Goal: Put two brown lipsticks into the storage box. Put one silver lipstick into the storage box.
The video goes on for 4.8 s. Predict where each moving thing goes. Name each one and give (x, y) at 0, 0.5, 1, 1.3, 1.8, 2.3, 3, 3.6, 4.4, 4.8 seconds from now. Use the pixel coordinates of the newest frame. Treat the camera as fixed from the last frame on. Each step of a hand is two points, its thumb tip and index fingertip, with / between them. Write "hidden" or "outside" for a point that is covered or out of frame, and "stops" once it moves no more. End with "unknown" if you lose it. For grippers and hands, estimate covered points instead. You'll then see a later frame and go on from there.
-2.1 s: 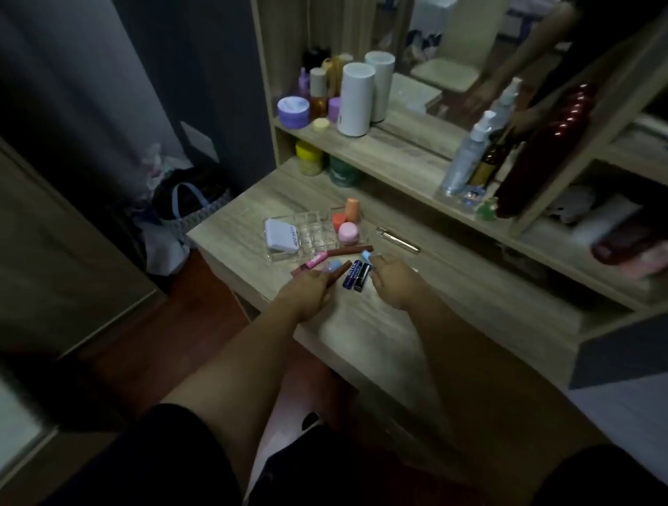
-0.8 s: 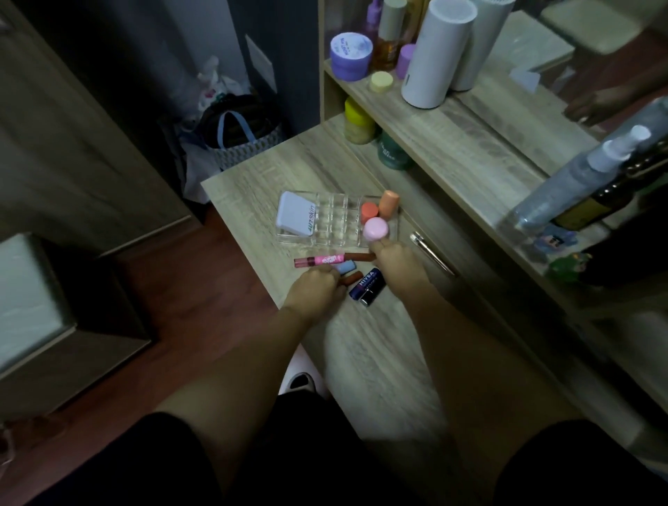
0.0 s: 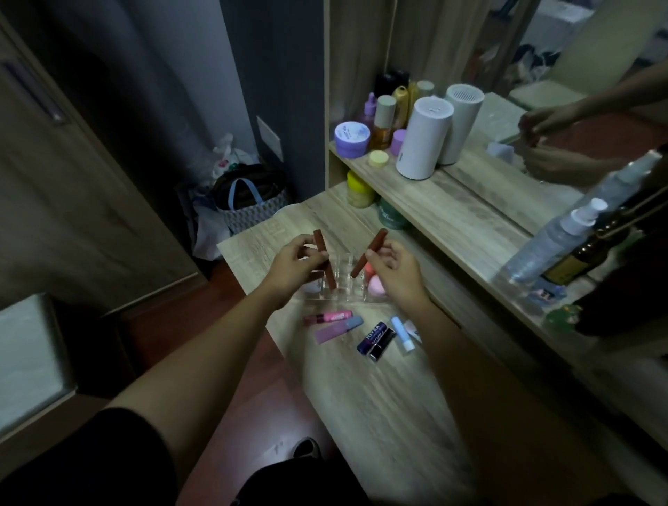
brown lipstick: (325, 259) (324, 245) (329, 249) stops
brown lipstick: (368, 254) (350, 244) (347, 250) stops
silver lipstick: (437, 309) (437, 309) (437, 309) (437, 309) (437, 309) (437, 309) (424, 299) (413, 275) (367, 244) (362, 251)
purple lip gloss with blue cap: (339, 329) (339, 329) (339, 329) (339, 329) (339, 329) (346, 327) (350, 330) (340, 296) (326, 262) (328, 261)
left hand: (324, 253)/(325, 247) (326, 244)/(322, 236) (330, 252)/(328, 242) (331, 254)/(329, 244) (331, 261)/(322, 240) (344, 327)/(339, 318) (351, 341)/(344, 325) (335, 300)/(343, 286) (329, 264)/(330, 255) (330, 265)/(328, 256)
right hand: (368, 253)/(369, 243) (347, 250)/(349, 240) (345, 259)/(347, 249) (344, 261)/(349, 248) (354, 266)/(361, 247) (408, 310)/(407, 298) (435, 312)/(434, 295) (405, 283)/(406, 265) (369, 251)/(372, 235) (368, 259)/(368, 246)

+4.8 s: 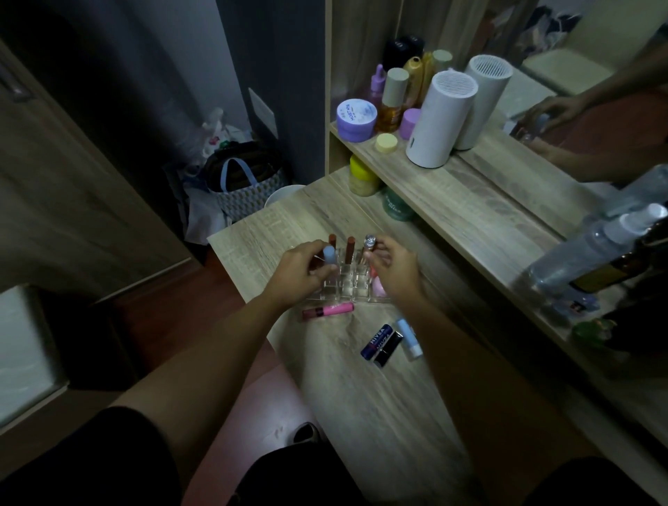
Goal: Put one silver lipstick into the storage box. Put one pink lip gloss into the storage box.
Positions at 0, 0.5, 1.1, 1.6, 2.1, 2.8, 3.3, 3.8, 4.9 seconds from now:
purple lip gloss with blue cap: (329, 259) (332, 265) (346, 283) (331, 265) stops
pink lip gloss: (329, 310) (329, 310) (329, 310) (329, 310) (329, 310) (335, 311) (333, 305) (339, 267) (347, 263)
pale pink squeeze tube: (463, 406) (463, 406) (463, 406) (463, 406) (463, 406) (451, 366) (449, 332) (376, 272) (363, 274)
left hand: (332, 266)/(330, 255) (332, 275)/(330, 258) (350, 305)/(344, 278) (354, 321)/(347, 307) (371, 346)/(367, 335) (320, 318)/(320, 306) (329, 314)/(326, 297) (338, 266)/(340, 253) (348, 269)/(343, 255)
right hand: (373, 257)/(373, 242) (370, 259)/(373, 242) (410, 293)/(417, 267) (433, 313)/(431, 297) (445, 344)/(438, 331) (442, 343)/(441, 325) (434, 317)/(434, 307) (379, 270)/(375, 265) (374, 274)/(375, 262)

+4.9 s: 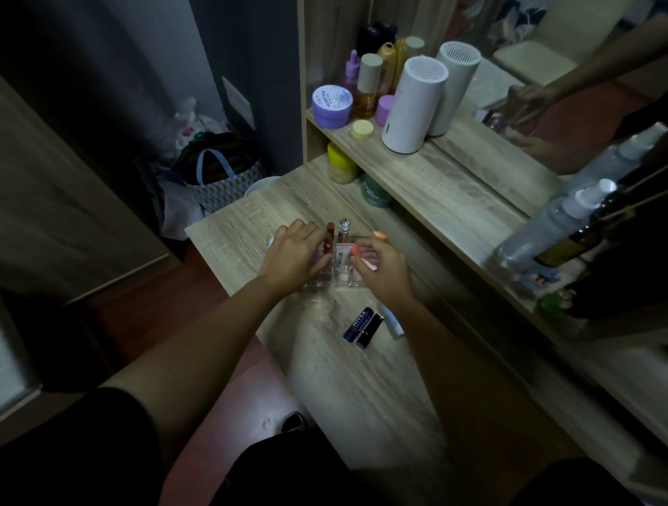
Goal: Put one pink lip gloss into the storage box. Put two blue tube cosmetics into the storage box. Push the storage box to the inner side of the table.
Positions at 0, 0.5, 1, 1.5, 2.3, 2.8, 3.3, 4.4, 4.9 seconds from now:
navy Nivea lip balm: (358, 324) (358, 324) (344, 327) (300, 271) (309, 270) stops
light blue lip balm: (392, 320) (392, 320) (395, 316) (339, 272) (324, 270) stops
black lipstick: (369, 331) (369, 331) (369, 331) (369, 331) (369, 331) (368, 336) (359, 291) (345, 269) (347, 260)
left hand: (329, 254)/(323, 240) (352, 320)/(348, 313) (344, 339)/(335, 328) (312, 277)/(304, 270) (310, 278)/(305, 272) (330, 316)/(328, 308) (334, 338)/(335, 304) (333, 339)/(334, 305) (332, 328)/(331, 298)
right hand: (355, 259)/(355, 247) (394, 305)/(397, 296) (393, 318)/(395, 306) (335, 277)/(342, 259) (334, 282)/(336, 266) (369, 311)/(379, 323) (364, 289)/(369, 272) (350, 278)/(353, 258) (357, 271)/(361, 247)

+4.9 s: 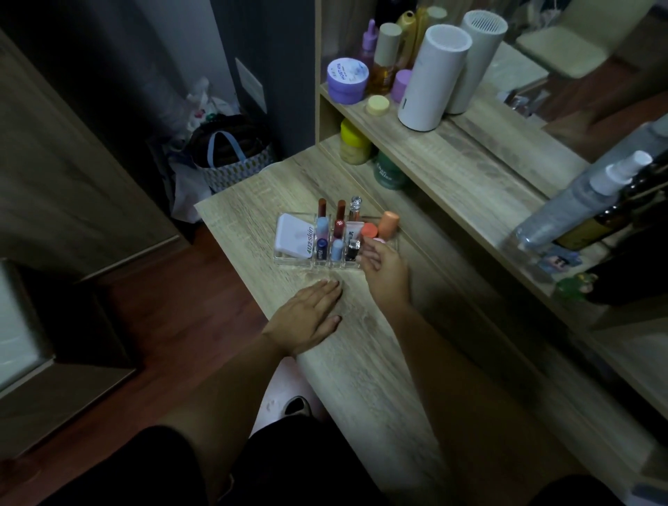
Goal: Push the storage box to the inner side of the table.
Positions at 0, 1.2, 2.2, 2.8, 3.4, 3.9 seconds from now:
brown lipstick: (322, 209) (322, 222) (483, 327) (514, 345) (515, 341) (520, 353)
brown lipstick: (340, 210) (340, 226) (498, 344) (529, 365) (531, 360) (539, 373)
silver lipstick: (355, 209) (355, 226) (514, 357) (544, 377) (547, 372) (561, 387)
purple lip gloss with blue cap: (322, 227) (322, 240) (466, 341) (495, 357) (497, 354) (502, 366)
pink lip gloss: (338, 230) (338, 244) (478, 356) (509, 375) (512, 370) (520, 384)
pale pink squeeze tube: (353, 231) (351, 247) (492, 373) (522, 391) (526, 386) (536, 403)
navy Nivea lip balm: (322, 248) (319, 259) (450, 357) (477, 372) (479, 368) (483, 381)
light blue lip balm: (337, 249) (334, 262) (462, 372) (489, 388) (492, 383) (497, 398)
black lipstick: (353, 249) (351, 265) (473, 387) (503, 403) (508, 399) (515, 419)
clear plastic storage box: (336, 242) (333, 256) (467, 364) (495, 379) (498, 376) (501, 391)
left hand: (336, 315)/(336, 287) (308, 276)/(291, 235) (421, 357)/(438, 308) (446, 365)/(462, 318) (448, 364)/(462, 317) (462, 380)/(467, 337)
right hand: (362, 260)/(367, 237) (352, 286)/(383, 252) (470, 409)/(520, 412) (499, 424)/(551, 425) (500, 422)/(552, 420) (518, 464)/(550, 455)

